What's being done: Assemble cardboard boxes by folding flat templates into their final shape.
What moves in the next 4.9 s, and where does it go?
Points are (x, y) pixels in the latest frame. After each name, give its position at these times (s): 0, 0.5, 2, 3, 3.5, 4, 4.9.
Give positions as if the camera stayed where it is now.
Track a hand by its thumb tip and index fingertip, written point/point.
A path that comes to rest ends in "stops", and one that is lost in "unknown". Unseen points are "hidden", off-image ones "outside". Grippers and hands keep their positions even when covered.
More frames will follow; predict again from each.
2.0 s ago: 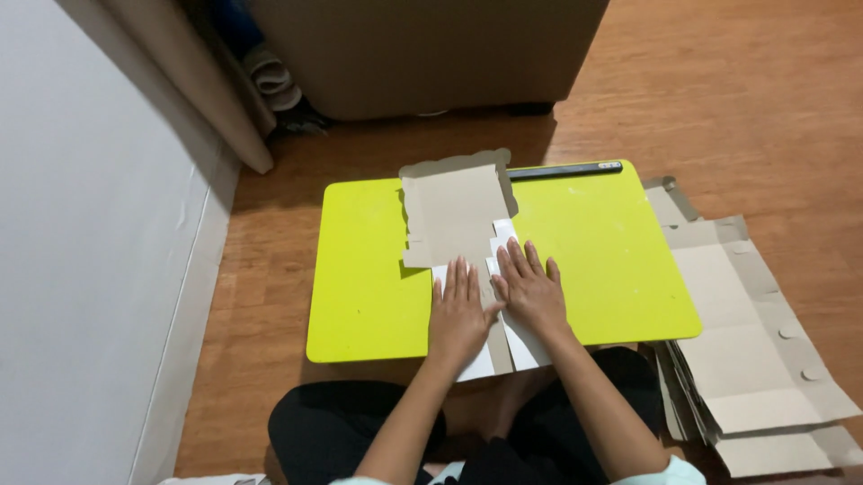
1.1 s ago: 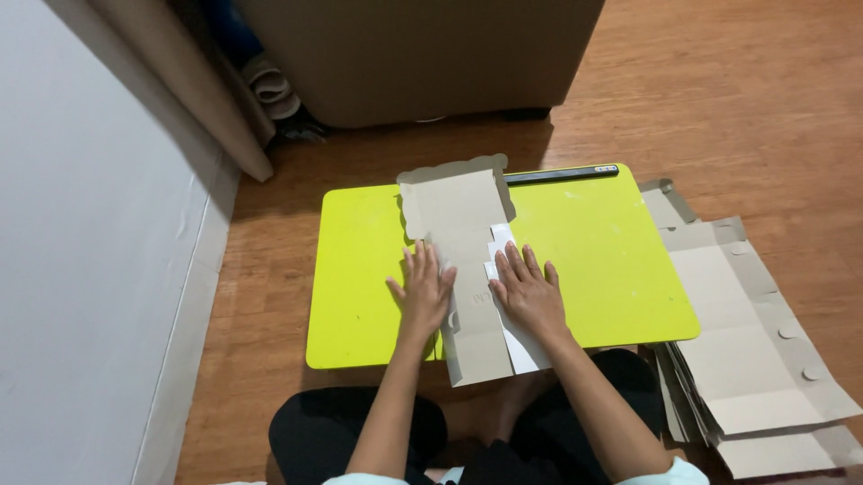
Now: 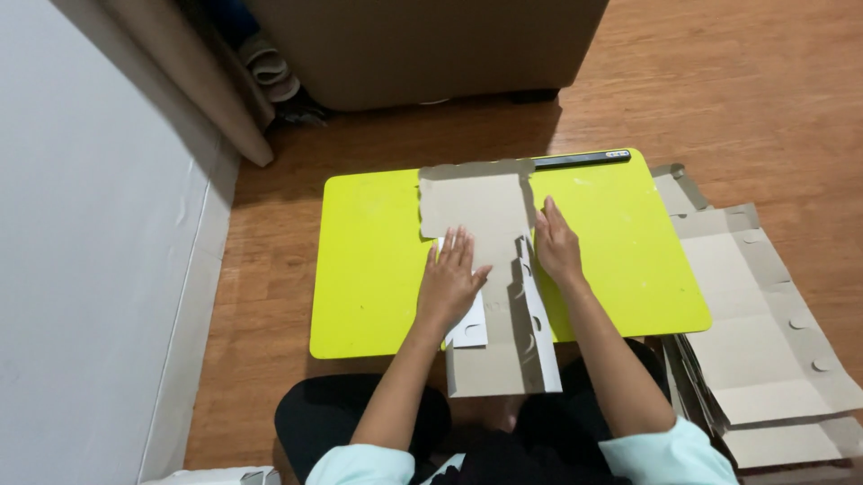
cardboard box template: (494, 267) (474, 277) (477, 291) (477, 286) (483, 300) (480, 287) (480, 282)
left hand: (492, 264)/(473, 239) (413, 240)/(385, 217) (425, 223)/(391, 190) (447, 215)/(425, 196) (408, 279)/(370, 241) (439, 320)/(436, 283) (445, 378)/(431, 323)
right hand: (538, 212)/(545, 198) (491, 222)/(500, 202) (493, 215)/(522, 168) (476, 206)/(482, 187) (609, 324)/(614, 285) (514, 312)/(516, 276) (546, 378)/(530, 350)

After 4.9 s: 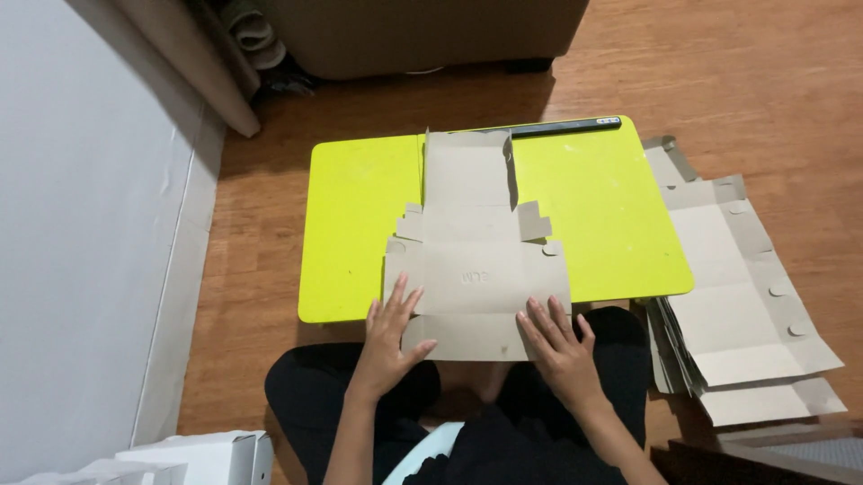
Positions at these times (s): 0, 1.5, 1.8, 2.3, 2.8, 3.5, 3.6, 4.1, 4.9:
cardboard box template: (472, 248) (470, 212) (469, 207) (462, 194) (463, 198) (465, 206) (465, 205) (462, 198) (462, 192)
left hand: (436, 341)/(423, 288) (460, 308)/(467, 278) (455, 291)/(460, 279) (447, 244)/(439, 224) (475, 266)/(476, 230) (440, 274)/(422, 243) (405, 273)/(387, 244) (397, 267)/(381, 237) (404, 276)/(373, 228)
right hand: (536, 343)/(520, 314) (509, 317)/(496, 287) (503, 290)/(494, 280) (494, 244)/(499, 231) (495, 246)/(491, 217) (498, 279)/(502, 243) (530, 266)/(544, 231) (380, 301)/(398, 258) (537, 238)/(563, 214)

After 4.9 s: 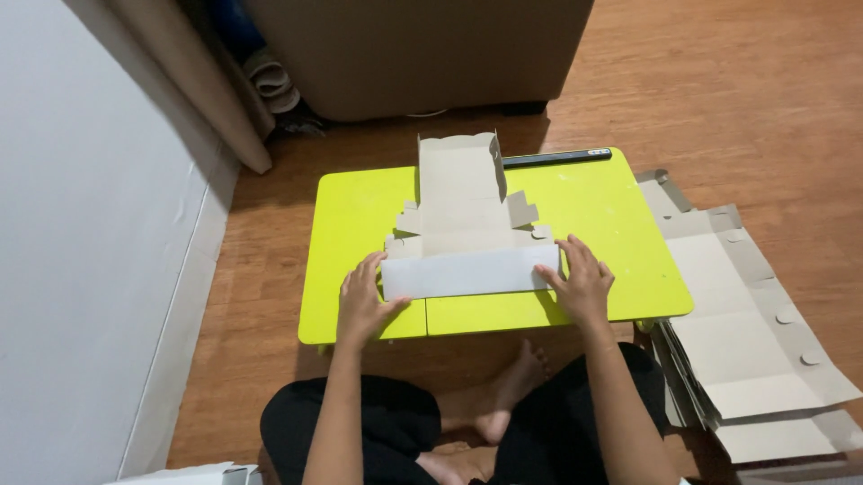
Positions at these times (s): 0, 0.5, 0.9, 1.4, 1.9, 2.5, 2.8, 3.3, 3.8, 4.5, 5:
cardboard box template: (465, 224) (463, 219) (468, 221) (467, 217) (467, 204) (469, 201) (469, 198) (470, 197) (477, 193) (478, 200) (478, 207)
left hand: (412, 300)/(385, 255) (389, 287)/(390, 293) (434, 290)/(411, 245) (452, 296)/(445, 280) (434, 282)/(421, 259) (437, 269)/(428, 234) (438, 267)/(425, 233) (478, 261)/(472, 229) (525, 241)/(516, 253) (509, 251)/(511, 243) (517, 263)/(511, 252)
right hand: (535, 265)/(559, 243) (572, 267)/(573, 273) (554, 260)/(550, 241) (556, 260)/(555, 249) (546, 267)/(556, 243) (536, 245)/(553, 230) (576, 238)/(584, 229) (556, 240)/(566, 224) (534, 235)/(545, 215) (533, 250)/(540, 231) (522, 264)/(525, 242)

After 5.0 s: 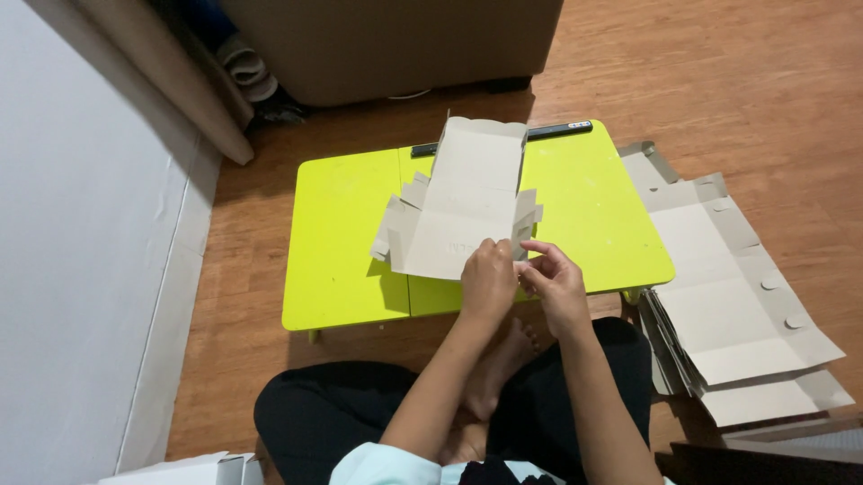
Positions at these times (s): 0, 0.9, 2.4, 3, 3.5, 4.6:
left hand: (513, 266)/(506, 254) (513, 264)/(511, 257) (499, 252)/(500, 250) stops

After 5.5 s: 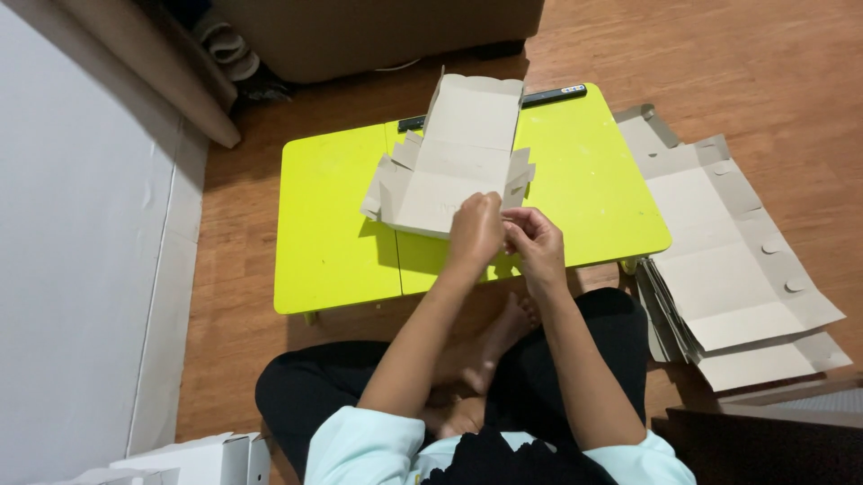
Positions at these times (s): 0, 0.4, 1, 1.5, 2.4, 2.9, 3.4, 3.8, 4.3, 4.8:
cardboard box template: (460, 164) (462, 161) (463, 161) (458, 158) (456, 167) (455, 151) (450, 151) (450, 148) stops
left hand: (502, 229)/(499, 216) (496, 212)/(500, 214) (505, 212)/(512, 203) (506, 204)/(518, 213) (389, 230)/(396, 192) (426, 243)/(433, 231) (459, 237)/(464, 194) (461, 208)/(470, 201) (471, 186)/(478, 175) (506, 166)/(508, 152)
right hand: (501, 225)/(501, 212) (520, 217)/(529, 204) (513, 210)/(516, 211) (504, 232)/(508, 203) (427, 248)/(428, 219) (462, 220)/(460, 220) (484, 224)/(486, 197) (501, 240)/(502, 225) (464, 258)/(485, 246) (530, 190)/(530, 180)

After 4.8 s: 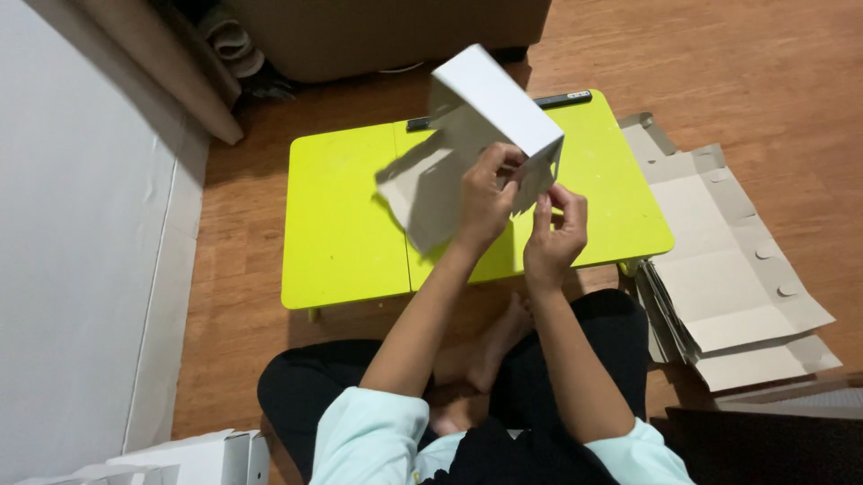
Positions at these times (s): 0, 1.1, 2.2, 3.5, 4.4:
cardboard box template: (465, 148) (451, 207) (428, 226) (460, 212) (459, 221)
left hand: (521, 171)/(525, 157) (527, 200)/(526, 183) (521, 237)/(532, 236) (393, 165)/(367, 149) (427, 235)/(416, 231)
right hand: (545, 195)/(546, 186) (525, 195)/(528, 184) (593, 198)/(583, 185) (524, 170)/(508, 172) (501, 202)/(492, 212)

